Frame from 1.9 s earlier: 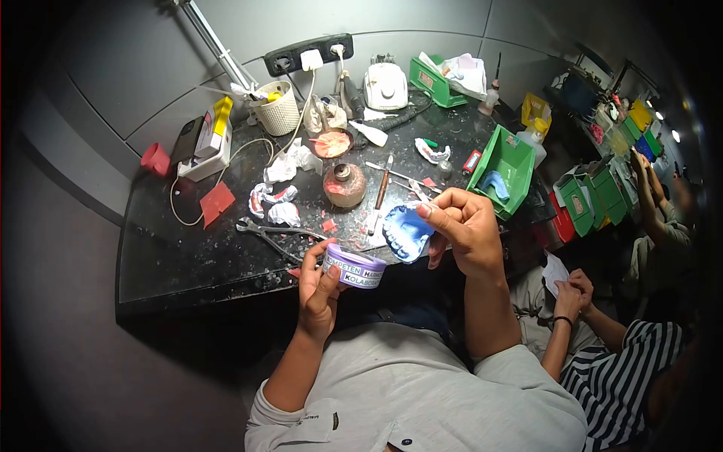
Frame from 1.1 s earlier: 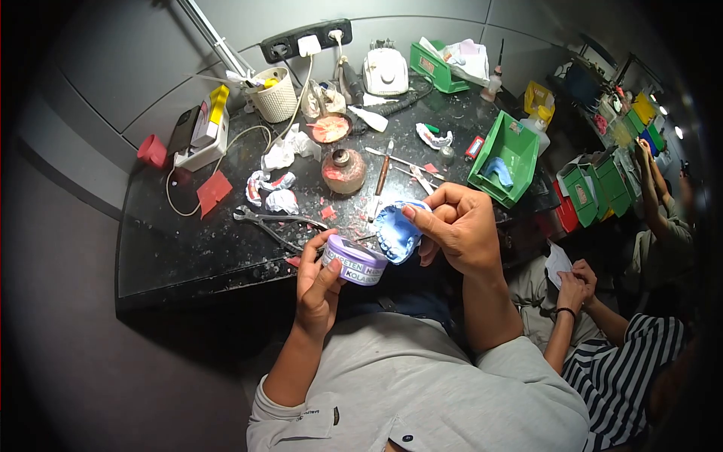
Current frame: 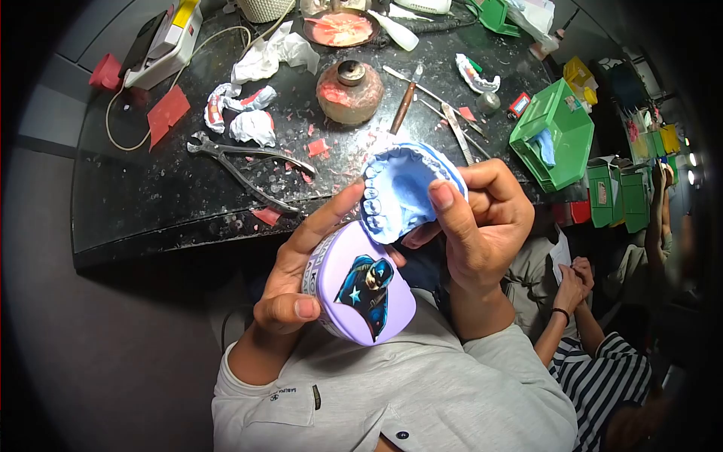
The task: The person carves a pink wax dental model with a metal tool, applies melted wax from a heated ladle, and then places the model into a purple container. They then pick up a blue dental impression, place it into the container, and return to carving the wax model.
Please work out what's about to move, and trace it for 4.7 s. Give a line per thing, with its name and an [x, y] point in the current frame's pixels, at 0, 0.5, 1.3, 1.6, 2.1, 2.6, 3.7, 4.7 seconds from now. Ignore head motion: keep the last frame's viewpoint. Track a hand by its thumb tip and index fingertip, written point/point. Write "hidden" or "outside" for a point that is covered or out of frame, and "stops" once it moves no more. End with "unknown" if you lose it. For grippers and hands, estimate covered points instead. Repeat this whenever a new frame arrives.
purple container with sticker: [360, 284] [351, 274] [336, 279] [333, 276] [326, 280] stops
blue dental model: [408, 191] [404, 189] [398, 189] [399, 186] [395, 194] [401, 200] [398, 206] [393, 208]
left hand: [311, 313]/[358, 182] [302, 296]/[351, 173] [284, 284]/[351, 179] [285, 281]/[344, 168] [273, 284]/[353, 181] [284, 275]/[345, 180] [283, 278]/[346, 185] [278, 274]/[341, 186]
right hand: [434, 190]/[447, 180] [428, 193]/[442, 185] [426, 190]/[439, 183] [413, 197]/[434, 176] [407, 207]/[415, 186] [396, 236]/[383, 184] [394, 254]/[379, 198] [458, 216]/[379, 195]

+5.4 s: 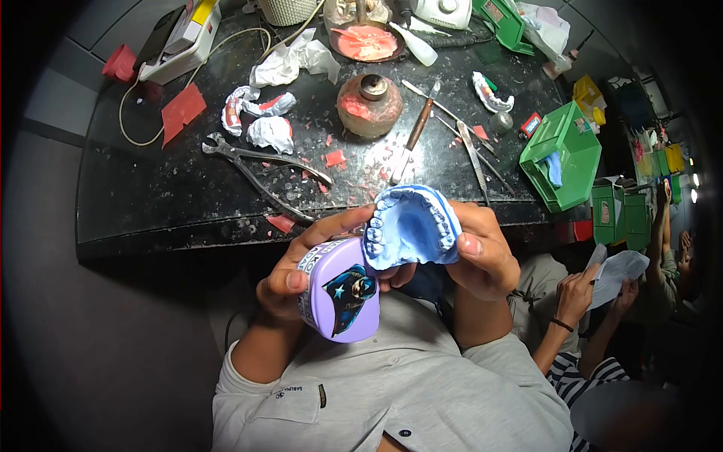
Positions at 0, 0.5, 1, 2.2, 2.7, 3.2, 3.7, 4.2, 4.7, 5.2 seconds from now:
right hand: [473, 241]/[398, 213] [470, 241]/[396, 213] [467, 239]/[394, 209] [466, 235]/[399, 211] [460, 231]/[397, 209] [450, 221]/[394, 196] [441, 214]/[394, 194] [442, 215]/[393, 195] [436, 214]/[393, 196] [435, 214]/[394, 195]

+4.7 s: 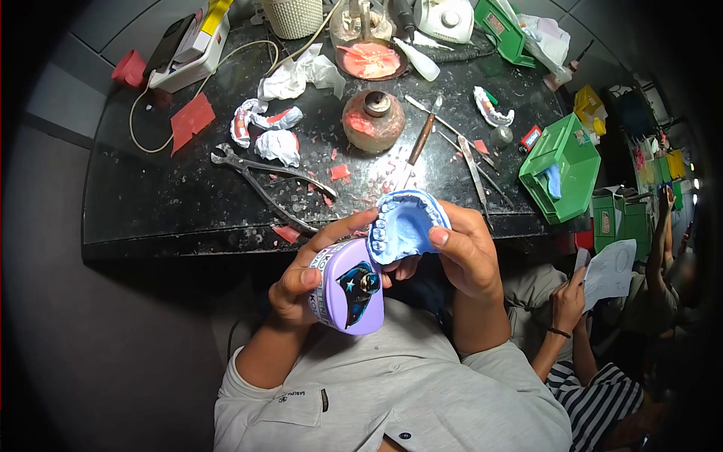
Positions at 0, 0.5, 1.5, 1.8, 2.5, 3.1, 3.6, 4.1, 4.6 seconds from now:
purple container with sticker: [347, 286] [347, 285] [346, 283] [347, 282] [347, 280] [355, 289] [372, 321] [381, 332] [383, 346]
blue dental model: [407, 226] [406, 225] [406, 225] [409, 227] [414, 238] [403, 240] [415, 248] [421, 258] [435, 282]
left hand: [309, 276]/[372, 211] [311, 275]/[371, 210] [312, 269]/[371, 208] [313, 269]/[371, 207] [313, 269]/[369, 206] [320, 280]/[376, 219] [347, 331]/[390, 233] [359, 351]/[409, 275] [360, 366]/[416, 303]
right hand: [435, 226]/[395, 209] [435, 226]/[395, 208] [432, 227]/[395, 215] [423, 234]/[396, 214] [431, 250]/[391, 210] [407, 234]/[379, 215] [422, 240]/[380, 228] [428, 250]/[379, 232] [441, 278]/[392, 264]

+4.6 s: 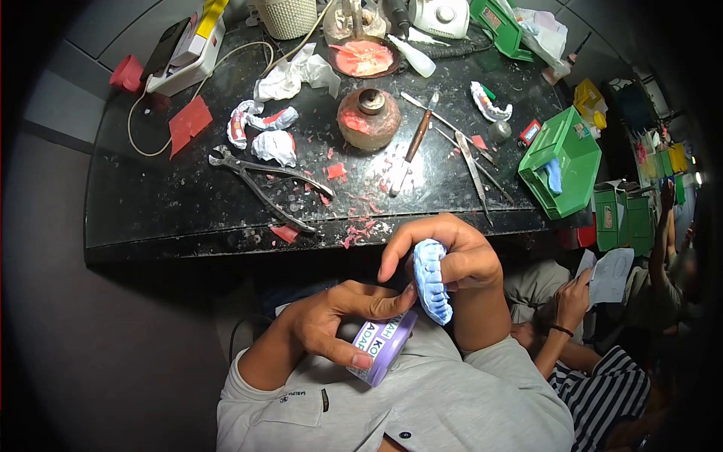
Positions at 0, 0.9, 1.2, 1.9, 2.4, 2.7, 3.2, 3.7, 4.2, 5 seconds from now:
purple container with sticker: [381, 345] [372, 309] [370, 300] stops
blue dental model: [432, 280] [407, 220] [397, 213] stops
left hand: [358, 365]/[413, 302] [355, 321]/[371, 205] [358, 307]/[358, 194] stops
right hand: [438, 276]/[388, 263] [406, 217]/[393, 209] [394, 219]/[389, 204] [394, 208]/[384, 198] [391, 212]/[383, 201] [388, 216]/[383, 203] [387, 217]/[382, 202] [388, 217]/[381, 201] [389, 219]/[381, 202] [374, 240]/[378, 200]

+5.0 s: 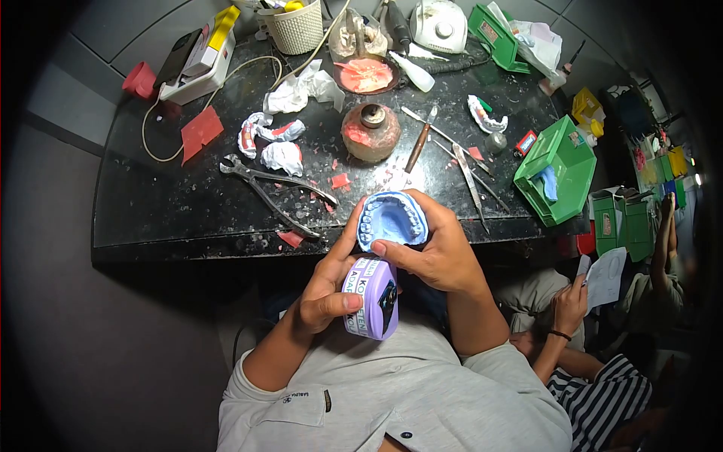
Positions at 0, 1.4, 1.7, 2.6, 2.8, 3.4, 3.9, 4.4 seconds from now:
purple container with sticker: [371, 298] [362, 267] [578, 178] [582, 146] stops
blue dental model: [392, 220] [374, 227] hidden hidden hidden hidden hidden hidden
white dental cast with pink wax: [282, 157] [282, 157] [282, 157] [282, 157] [282, 157] [284, 110] [276, 118] [277, 115]
left hand: [359, 300]/[359, 202] [332, 313]/[334, 208] [300, 282]/[320, 205] [272, 170]/[253, 136] [293, 162]/[280, 126] [276, 119]/[270, 85] [235, 88]/[284, 91] [237, 80]/[285, 82]
right hand: [374, 243]/[379, 207] [360, 288]/[366, 208] [563, 185]/[597, 147] [540, 147]/[553, 107] [452, 152]/[432, 126] [435, 144]/[423, 133] [428, 136]/[419, 123] [430, 127]/[424, 111]

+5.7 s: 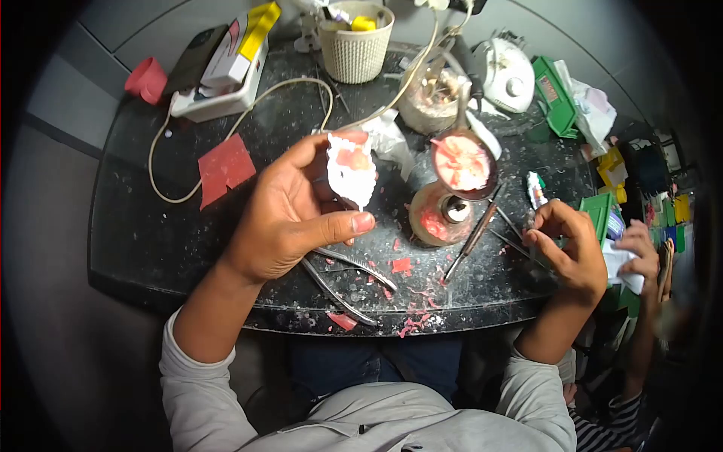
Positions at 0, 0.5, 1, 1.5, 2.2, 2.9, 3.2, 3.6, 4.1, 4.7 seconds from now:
white dental cast with pink wax: [351, 171] [430, 261] [394, 243] [390, 274] [388, 275] [386, 287] [387, 290] [384, 299] [382, 303] [381, 318]
flat metal carving tool: [533, 246] [662, 366] [520, 279] [487, 292] [479, 303] [477, 306] [477, 305] [489, 311] [499, 306] [505, 301]
left hand: [367, 222]/[365, 138] [419, 317]/[446, 249] [390, 316]/[400, 183] [383, 320]/[384, 199] [393, 317]/[387, 204] [384, 336]/[381, 210] [384, 338]/[386, 215] [375, 349]/[382, 222] [364, 354]/[385, 230] [352, 363]/[394, 246]
right hand: [532, 234]/[539, 229] [644, 375]/[623, 316] [486, 285]/[482, 250] [438, 306]/[439, 267] [421, 290]/[426, 271] [427, 294]/[437, 287] [437, 296]/[446, 293] [436, 299]/[456, 305] [453, 306]/[464, 307] [475, 306]/[468, 305]

